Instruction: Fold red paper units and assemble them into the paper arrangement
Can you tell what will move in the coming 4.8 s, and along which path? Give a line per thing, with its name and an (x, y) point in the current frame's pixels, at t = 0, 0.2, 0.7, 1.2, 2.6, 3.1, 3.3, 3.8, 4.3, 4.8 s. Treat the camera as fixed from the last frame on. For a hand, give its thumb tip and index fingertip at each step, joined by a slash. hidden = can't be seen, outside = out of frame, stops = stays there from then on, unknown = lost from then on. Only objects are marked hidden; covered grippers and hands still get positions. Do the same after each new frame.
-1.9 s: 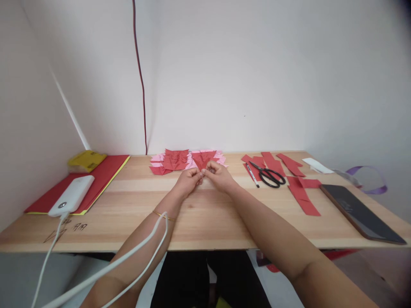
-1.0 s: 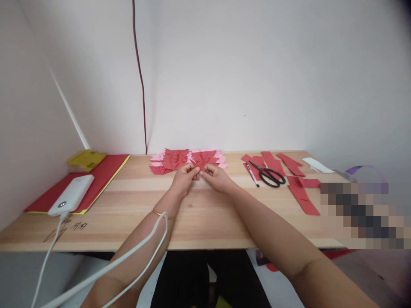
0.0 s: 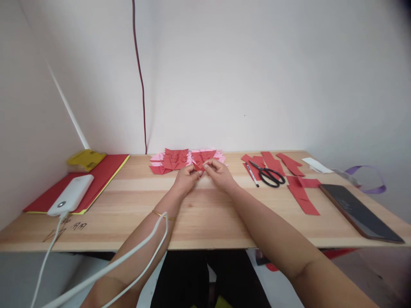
right hand: (205, 165)/(207, 170) (206, 164)/(208, 170) (200, 171)/(202, 175) (199, 174)/(202, 178) (202, 170)/(206, 171) (202, 170)/(205, 171) (203, 169)/(207, 173) (203, 168)/(209, 172) (203, 167)/(209, 174) (203, 167)/(205, 172)

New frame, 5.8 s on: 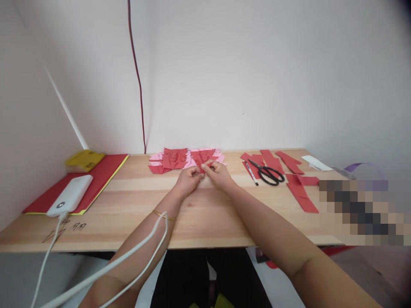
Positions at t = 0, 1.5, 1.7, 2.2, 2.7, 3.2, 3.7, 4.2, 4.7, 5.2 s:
right hand: (202, 165)/(204, 170) (202, 168)/(202, 169) (202, 168)/(202, 169) (202, 168)/(202, 170) (200, 169)/(201, 169) (203, 165)/(204, 171) (203, 165)/(206, 171) (203, 165)/(205, 167) (210, 158)/(207, 164) (200, 169)/(201, 167)

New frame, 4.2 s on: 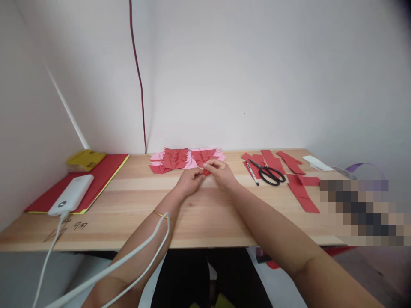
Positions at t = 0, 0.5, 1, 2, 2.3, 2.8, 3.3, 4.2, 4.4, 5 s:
left hand: (205, 176)/(201, 181) (200, 174)/(198, 179) (203, 171)/(201, 173) (201, 170)/(196, 175) (205, 171)/(200, 176) (204, 172)/(198, 177) (206, 171)/(200, 177) (202, 174)/(200, 179) (201, 173)/(199, 178) (200, 172)/(197, 174)
right hand: (204, 165)/(206, 167) (211, 158)/(209, 163) (201, 169)/(202, 167) (200, 170)/(205, 170) (202, 169)/(203, 171) (202, 169)/(203, 170) (202, 169)/(204, 173) (203, 172)/(206, 175) (203, 172)/(206, 175) (200, 172)/(203, 173)

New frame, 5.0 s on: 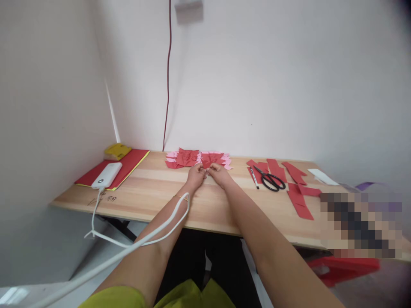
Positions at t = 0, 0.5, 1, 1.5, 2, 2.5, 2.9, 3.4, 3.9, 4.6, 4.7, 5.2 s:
right hand: (207, 170)/(209, 171) (209, 169)/(209, 171) (207, 166)/(210, 171) (205, 164)/(208, 167) (207, 165)/(210, 168) (206, 164)/(210, 169) (207, 163)/(210, 169) (206, 165)/(210, 169) (206, 165)/(209, 169) (206, 166)/(207, 166) (206, 165)/(207, 164) (209, 161)/(206, 164)

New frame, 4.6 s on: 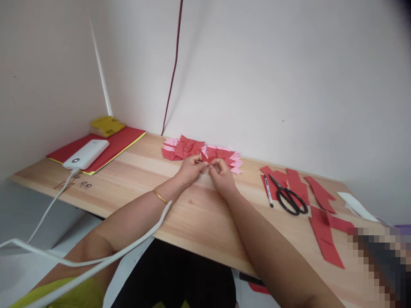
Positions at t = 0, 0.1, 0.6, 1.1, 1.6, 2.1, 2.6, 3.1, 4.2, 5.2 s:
right hand: (210, 165)/(211, 165) (211, 164)/(212, 162) (215, 161)/(210, 163) (210, 168)/(209, 166) (223, 164)/(222, 163) (206, 171)/(210, 176) (205, 172)/(212, 177) (207, 171)/(209, 173) (211, 163)/(210, 167) (210, 164)/(212, 170)

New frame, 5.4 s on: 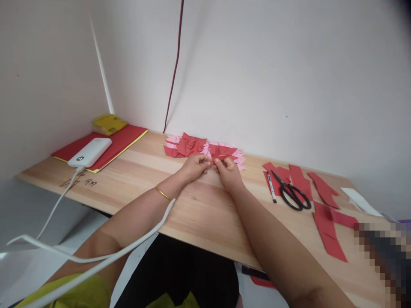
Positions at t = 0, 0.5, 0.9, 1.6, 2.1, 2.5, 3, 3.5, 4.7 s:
right hand: (215, 160)/(217, 165) (209, 166)/(215, 170) (209, 167)/(213, 172) (210, 165)/(210, 166) (213, 162)/(216, 166) (213, 161)/(215, 163) (211, 163)/(213, 163) (211, 163)/(213, 163) (218, 157)/(219, 156)

